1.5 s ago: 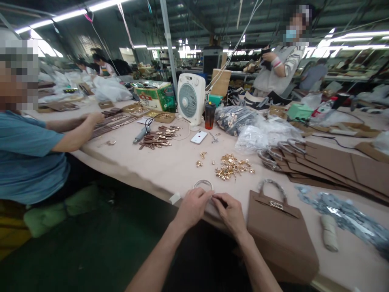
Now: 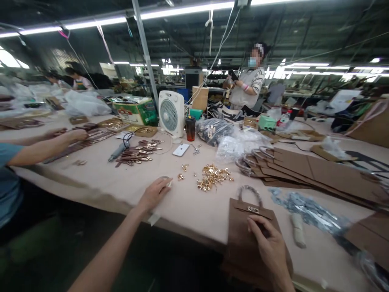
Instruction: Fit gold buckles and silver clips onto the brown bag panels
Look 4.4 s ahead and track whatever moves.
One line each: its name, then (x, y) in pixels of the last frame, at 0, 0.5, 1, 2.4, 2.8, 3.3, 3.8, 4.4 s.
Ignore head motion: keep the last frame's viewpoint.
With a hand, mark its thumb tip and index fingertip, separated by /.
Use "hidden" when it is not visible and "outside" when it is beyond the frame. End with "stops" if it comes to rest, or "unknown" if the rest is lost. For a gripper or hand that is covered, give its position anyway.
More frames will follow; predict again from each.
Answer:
small gold buckle: hidden hidden hidden (253, 210) (255, 214) (255, 213) (258, 215) (273, 218)
left hand: (169, 187)/(173, 179) (207, 189)/(212, 185) (216, 182)/(218, 186) (251, 213)/(254, 211) (257, 216)/(256, 212) (255, 220)/(255, 208) (258, 223)/(256, 207) (258, 224)/(258, 209)
right hand: (250, 222)/(250, 220) (248, 219)/(247, 217) (250, 218)/(248, 217) (256, 214)/(255, 212) (258, 218)/(261, 211) (257, 219)/(254, 213) (263, 213)/(258, 210) (278, 213)/(272, 211)

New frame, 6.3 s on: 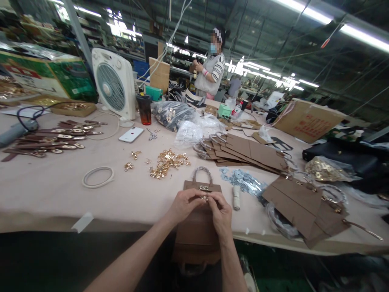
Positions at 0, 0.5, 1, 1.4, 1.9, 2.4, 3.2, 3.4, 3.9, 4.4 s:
small gold buckle: (205, 199) (207, 198) (209, 201) (221, 194) (205, 189) (202, 189) stops
left hand: (205, 201)/(207, 196) (206, 202)/(209, 198) (200, 198)/(202, 182) (208, 208)/(211, 197) (205, 212)/(210, 206) (205, 213)/(208, 209) (191, 198)/(185, 187) (189, 197)/(186, 189) (193, 195)/(192, 184) (193, 194)/(192, 183)
right hand: (211, 198)/(207, 198) (212, 197)/(209, 195) (212, 199)/(213, 196) (225, 195)/(226, 193) (208, 190)/(207, 188) (205, 189)/(204, 187) (203, 191)/(201, 190) stops

